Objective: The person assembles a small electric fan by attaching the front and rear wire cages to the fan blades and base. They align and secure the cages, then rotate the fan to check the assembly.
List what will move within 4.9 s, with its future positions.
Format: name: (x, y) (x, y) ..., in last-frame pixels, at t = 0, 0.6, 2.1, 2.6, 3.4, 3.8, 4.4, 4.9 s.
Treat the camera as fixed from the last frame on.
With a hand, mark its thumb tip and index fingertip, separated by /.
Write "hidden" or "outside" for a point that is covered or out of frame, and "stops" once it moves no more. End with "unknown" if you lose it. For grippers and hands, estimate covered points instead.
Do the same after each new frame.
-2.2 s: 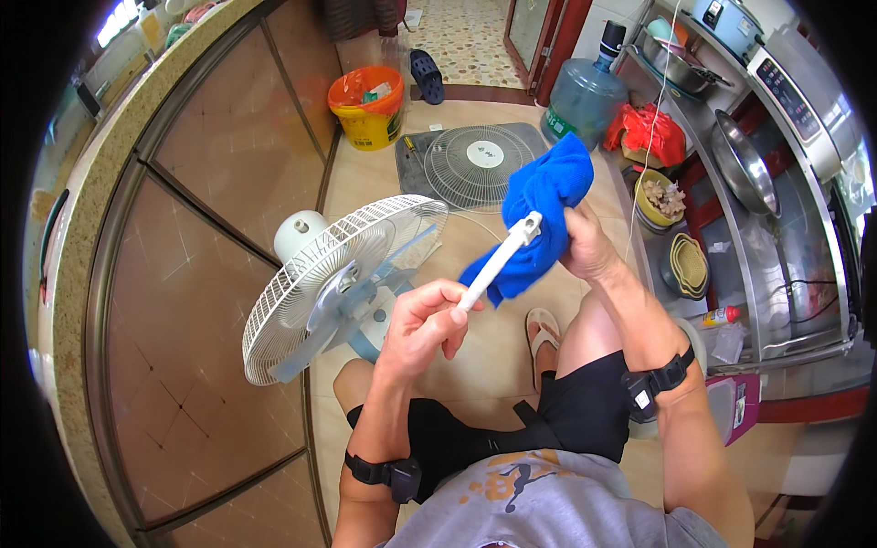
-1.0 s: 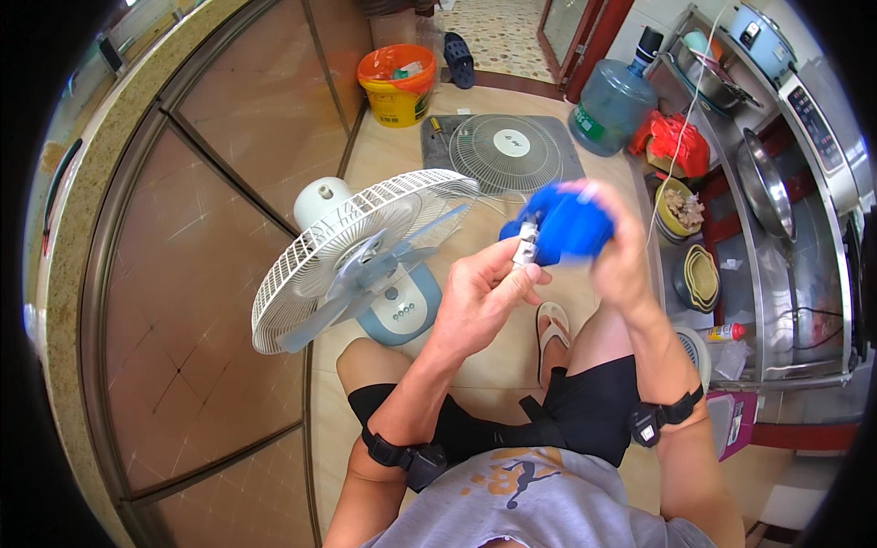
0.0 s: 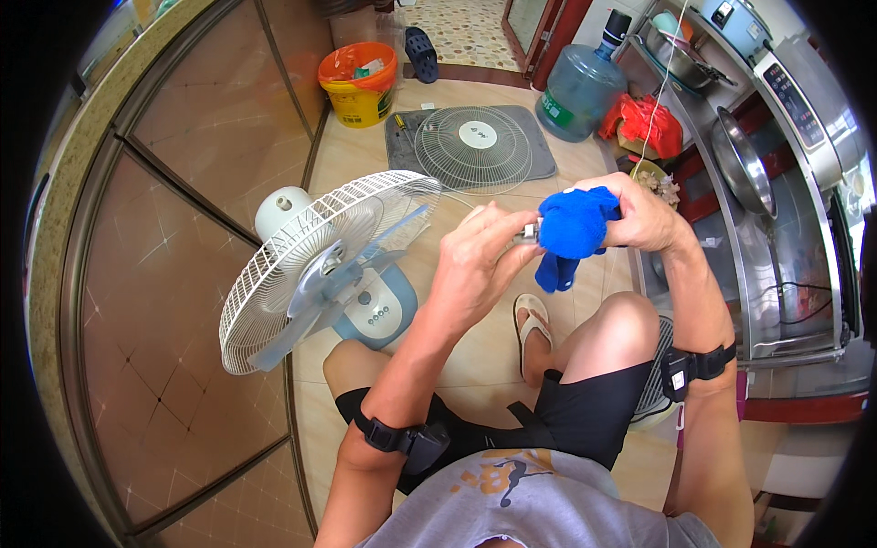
blue cloth: (573, 229) (544, 252) (768, 242) (750, 253) (754, 284) stops
white plastic fan rim ring: (529, 232) (488, 282) (461, 292) (437, 318) (306, 302) (310, 288) (322, 279) (322, 276)
left hand: (531, 249)/(530, 211) (487, 302)/(478, 266) (426, 341)/(416, 329) (418, 356)/(407, 336) (214, 399)/(190, 377) (226, 365)/(206, 351) (231, 357)/(209, 340) (228, 360)/(209, 343)
right hand: (586, 243)/(558, 214) (564, 262)/(525, 241) (782, 234)/(789, 231) (754, 255)/(767, 252) (446, 178)/(451, 170) (441, 181)/(437, 173) (439, 182)/(432, 171) (448, 180)/(436, 176)

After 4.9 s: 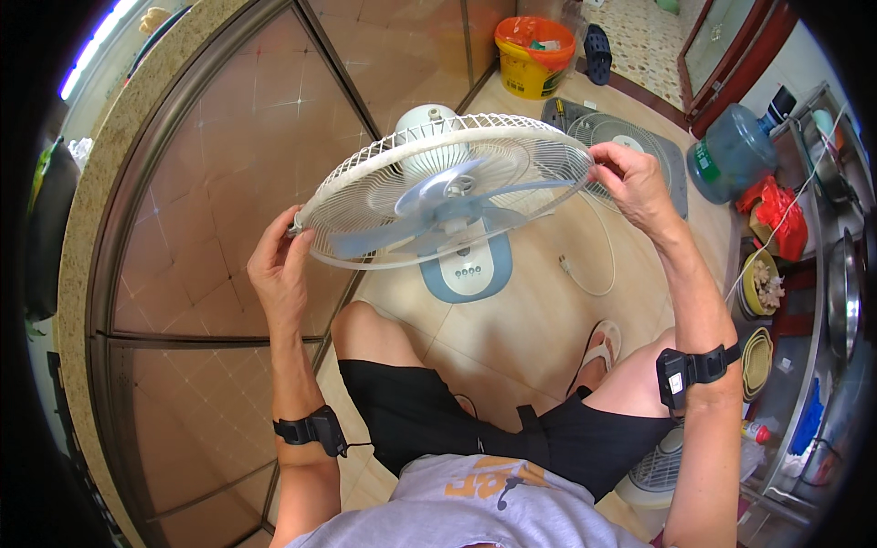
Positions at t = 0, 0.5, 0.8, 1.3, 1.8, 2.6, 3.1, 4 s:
white plastic fan rim ring: (444, 196) (439, 197) (439, 197) (441, 191) (442, 191) (442, 183) (443, 183) (444, 175)
left hand: (307, 232)/(296, 208) (312, 233)/(301, 207) (317, 247)/(309, 230) (339, 257)/(336, 248) (350, 260)/(347, 253) (381, 254)/(381, 249) (392, 255)/(391, 250) (443, 245)/(446, 243)

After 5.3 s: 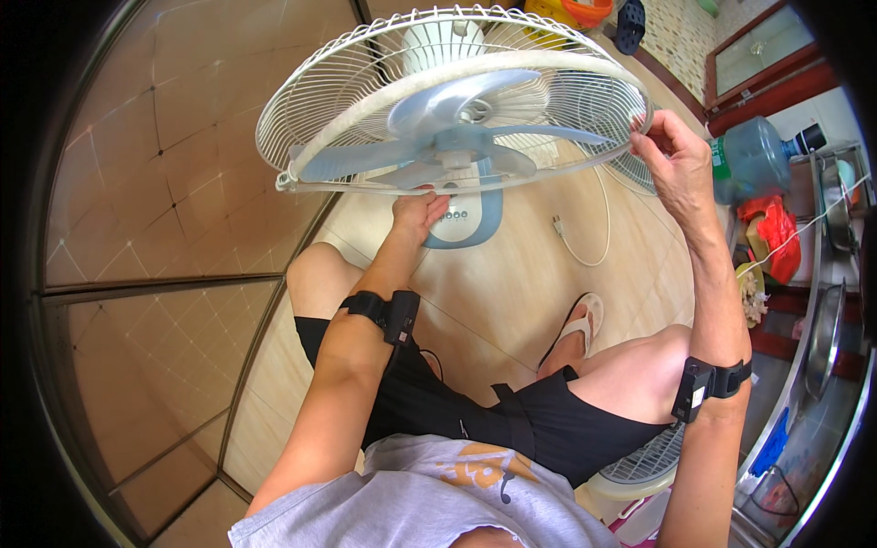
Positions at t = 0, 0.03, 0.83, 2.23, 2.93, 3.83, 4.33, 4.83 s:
white plastic fan rim ring: (469, 123) (468, 122) (465, 131) (456, 132) (451, 128) (452, 123) (448, 128) (448, 131)
left hand: (432, 191)/(433, 188) (434, 191)/(434, 189) (431, 183)/(433, 179) (405, 187)/(404, 186) (388, 192)/(386, 193) (357, 192)/(355, 187) (323, 195)/(324, 193) (310, 195)/(313, 195)

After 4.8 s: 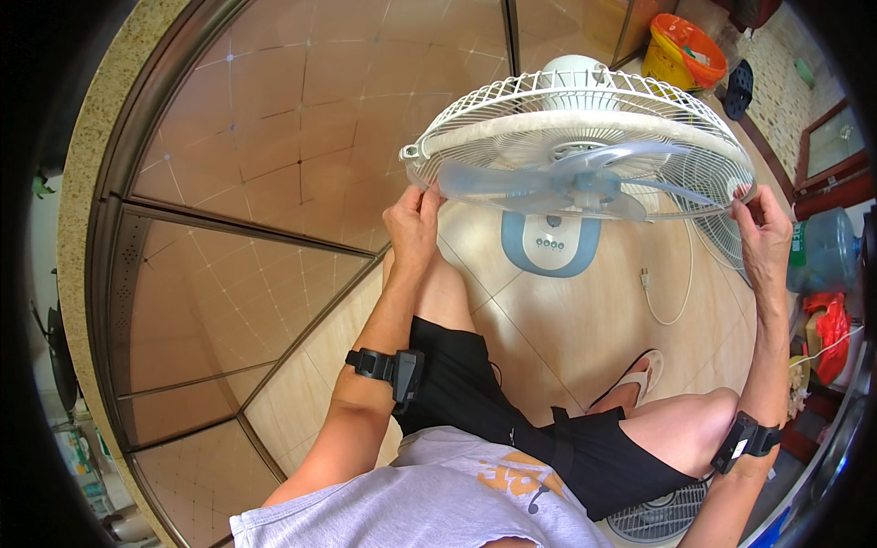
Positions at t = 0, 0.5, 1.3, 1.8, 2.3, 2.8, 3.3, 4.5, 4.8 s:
white plastic fan rim ring: (578, 164) (580, 166) (582, 159) (590, 159) (602, 149) (606, 145) (598, 141) (567, 131) (558, 131)
left hand: (434, 186)/(436, 187) (421, 183)/(419, 174) (419, 159)/(408, 137) (423, 154)/(412, 136) (432, 144)/(403, 119) (432, 148)/(408, 127) (443, 154)/(411, 131) (465, 162)/(424, 137) (472, 164)/(427, 138)
right hand: (738, 202)/(739, 197) (740, 200)/(740, 197) (741, 192)/(740, 196) (742, 190)/(739, 194) (739, 179)/(740, 181) (738, 173)/(746, 157) (730, 156)/(745, 127) (696, 125)/(700, 82) (675, 122)/(672, 73)

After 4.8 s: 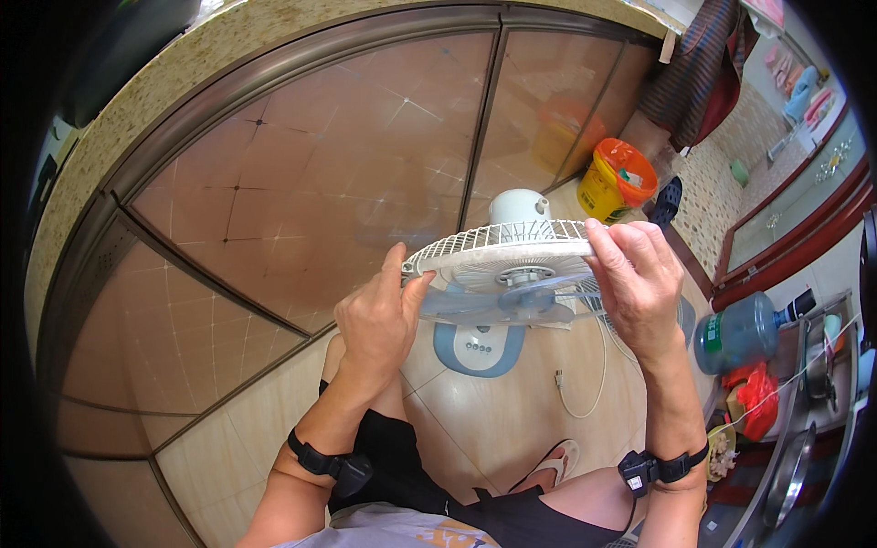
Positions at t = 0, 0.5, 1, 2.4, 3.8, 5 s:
white plastic fan rim ring: (504, 263) (504, 263) (504, 270) (521, 276) (519, 271) (515, 239)
left hand: (431, 277)/(399, 249) (432, 279)/(401, 249) (422, 284)/(397, 252) (416, 309)/(419, 317) (568, 418)/(557, 428) (387, 248)/(392, 237)
right hand: (593, 259)/(596, 227) (584, 254)/(591, 231) (594, 262)/(597, 228) (652, 300)/(656, 281) (504, 329)/(495, 330) (518, 323)/(509, 331)

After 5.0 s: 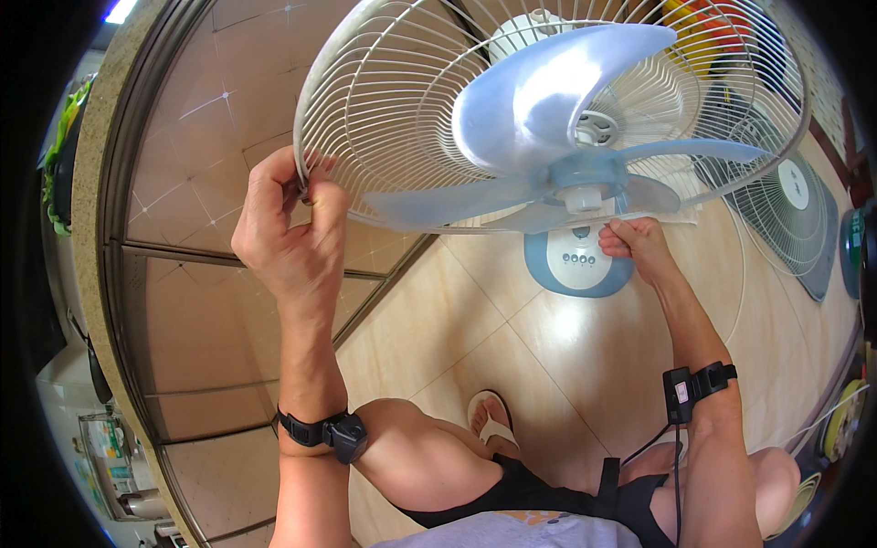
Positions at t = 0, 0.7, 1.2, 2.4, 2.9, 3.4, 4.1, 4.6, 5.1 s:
white plastic fan rim ring: (548, 96) (543, 97) (545, 94) (544, 89) (551, 105) (544, 110) (560, 109) (565, 111) (558, 116)
left hand: (319, 173)/(310, 158) (496, 277)/(493, 258) (558, 227)/(552, 216) (548, 209)/(545, 216) stops
right hand: (612, 219)/(605, 231) (604, 221)/(600, 230) (603, 221)/(597, 229) (622, 220)/(620, 227) (641, 215)/(638, 222) (662, 209)/(660, 217) (652, 212)/(652, 217) (654, 210)/(650, 215) (660, 211)/(657, 216)

